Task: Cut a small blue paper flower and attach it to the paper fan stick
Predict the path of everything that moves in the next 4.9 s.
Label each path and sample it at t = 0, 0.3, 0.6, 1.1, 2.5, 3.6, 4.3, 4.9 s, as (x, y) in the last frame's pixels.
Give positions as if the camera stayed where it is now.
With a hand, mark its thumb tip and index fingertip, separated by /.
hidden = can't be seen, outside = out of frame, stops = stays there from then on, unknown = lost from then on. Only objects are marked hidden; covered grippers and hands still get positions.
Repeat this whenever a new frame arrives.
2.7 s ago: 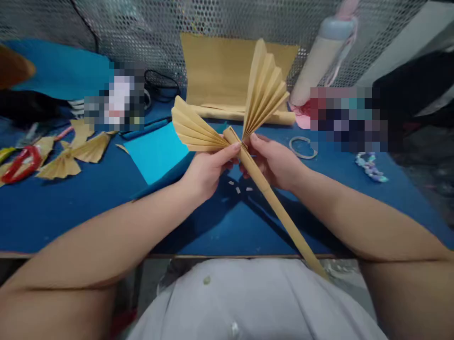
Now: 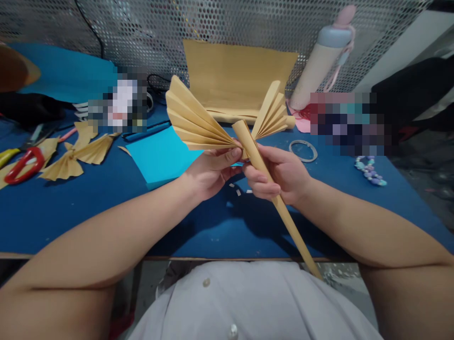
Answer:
left hand: (246, 148)/(241, 148) (245, 147)/(242, 148) (244, 149)/(241, 148) (244, 148)/(241, 148) (247, 147)/(259, 152) (249, 152)/(256, 152) (247, 149)/(260, 148) (247, 148)/(257, 158)
right hand: (251, 146)/(231, 153) (250, 146)/(230, 152) (250, 145)/(228, 150) (251, 147)/(231, 152) (255, 160)/(250, 165) (252, 161)/(245, 170) (246, 146)/(245, 170) (249, 135)/(245, 171)

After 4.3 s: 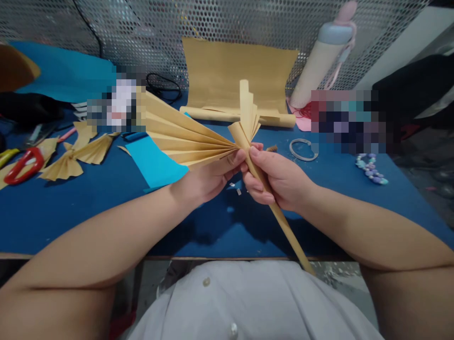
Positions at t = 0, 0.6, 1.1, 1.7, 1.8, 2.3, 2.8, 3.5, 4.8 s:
tan paper stick with pleated fan wings: (254, 166) (253, 166) (254, 166) (250, 164) (250, 164) (248, 160) (244, 157) (280, 114) (239, 119)
left hand: (248, 148)/(261, 148) (247, 147)/(257, 158) (247, 148)/(262, 151) (245, 144)/(261, 153) (246, 143)/(261, 148) (242, 146)/(254, 139) (236, 131)/(244, 141) (255, 181)/(252, 165) (234, 97)/(237, 104)
right hand: (246, 146)/(245, 169) (250, 134)/(245, 170) (258, 145)/(258, 134) (266, 149)/(254, 141) (267, 149)/(253, 142) (265, 155)/(258, 143) (260, 168)/(245, 152) (268, 118)/(274, 126) (251, 148)/(246, 159)

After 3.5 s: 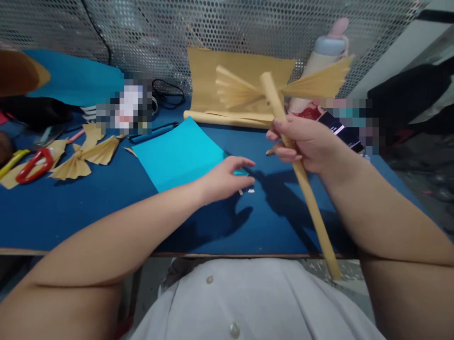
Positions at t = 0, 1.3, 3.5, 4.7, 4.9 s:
tan paper stick with pleated fan wings: (281, 118) (243, 122) (260, 117) (256, 134) (257, 133)
left hand: (257, 179)/(255, 165) (239, 102)/(242, 109) unknown
right hand: (270, 122)/(275, 129) (254, 149)/(250, 159) (265, 78)/(267, 76) (252, 109)/(253, 118) (253, 108)/(252, 119)

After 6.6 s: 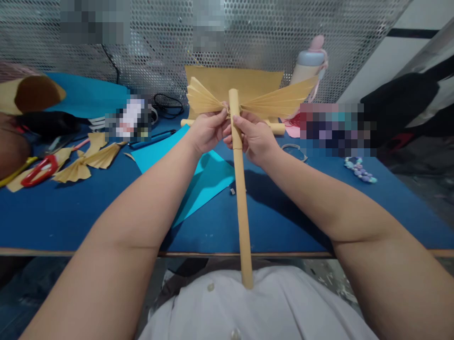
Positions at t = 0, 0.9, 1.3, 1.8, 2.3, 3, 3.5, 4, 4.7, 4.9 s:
tan paper stick with pleated fan wings: (237, 135) (237, 136) (239, 135) (236, 133) (241, 134) (241, 133) (243, 133) (247, 132) (248, 128) (247, 128)
left hand: (231, 104)/(232, 113) (233, 103)/(234, 119) (233, 102)/(234, 116) (233, 101)/(238, 111) (239, 103)/(245, 109) (237, 102)/(243, 109) (241, 102)/(248, 110) (251, 109)/(250, 113) (256, 109)/(244, 102) (254, 111)/(244, 102)
right hand: (230, 112)/(230, 118) (230, 111)/(232, 122) (233, 110)/(231, 118) (239, 99)/(243, 121) (244, 105)/(245, 114) (255, 95)/(257, 103) (246, 94)/(249, 102) unknown

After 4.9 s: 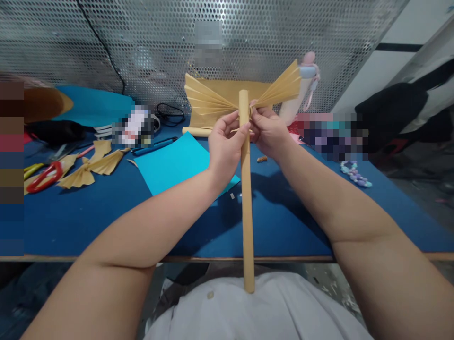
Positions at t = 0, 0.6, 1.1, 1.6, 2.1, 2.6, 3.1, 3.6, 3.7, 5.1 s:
tan paper stick with pleated fan wings: (245, 136) (246, 135) (246, 134) (246, 136) (243, 133) (245, 137) (253, 134) (241, 132) (250, 132) (276, 209)
left hand: (252, 120)/(243, 113) (253, 119)/(244, 112) (253, 118)/(244, 111) (251, 121)/(244, 113) (252, 119)/(239, 111) (250, 125)/(239, 126) (251, 127)/(251, 141) (250, 133)/(254, 138) (260, 142)/(264, 144) (252, 194)/(251, 201)
right hand: (246, 99)/(248, 110) (248, 99)/(249, 110) (248, 99)/(250, 108) (247, 104)/(248, 109) (247, 106)/(242, 114) (247, 108)/(237, 114) (252, 107)/(241, 113) (248, 153)/(244, 142) (260, 155)/(253, 143) (259, 216)/(260, 208)

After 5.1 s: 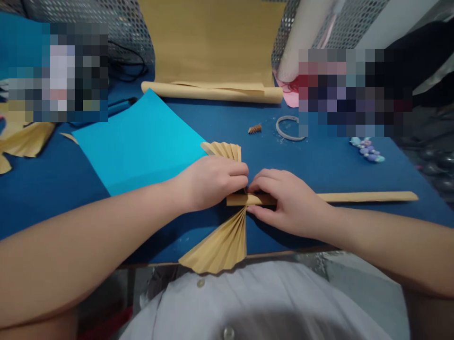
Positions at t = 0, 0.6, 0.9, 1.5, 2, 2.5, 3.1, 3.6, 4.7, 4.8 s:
tan paper stick with pleated fan wings: (270, 198) (265, 198) (265, 199) (264, 200) (265, 197) (263, 195) (268, 194) (280, 173) (258, 157) (258, 158)
bright blue square paper sheet: (145, 149) (145, 149) (145, 149) (145, 149) (145, 149) (145, 149) (145, 149) (147, 151) (116, 154) (117, 154)
left hand: (240, 180)/(239, 188) (241, 182)/(236, 189) (238, 181)/(241, 186) (235, 197)/(227, 200) (237, 197)/(231, 196) (236, 196)/(231, 198) (192, 189)/(185, 165) (171, 195)/(175, 180) (133, 183)/(113, 214) (137, 184)/(119, 212)
right hand: (248, 207)/(250, 196) (249, 204)/(251, 199) (246, 204)/(248, 199) (249, 204)/(250, 202) (249, 206)/(250, 195) (250, 200)/(249, 194) (255, 199)/(254, 194) (263, 175)/(263, 168) (235, 172)/(210, 155) (227, 171)/(211, 157)

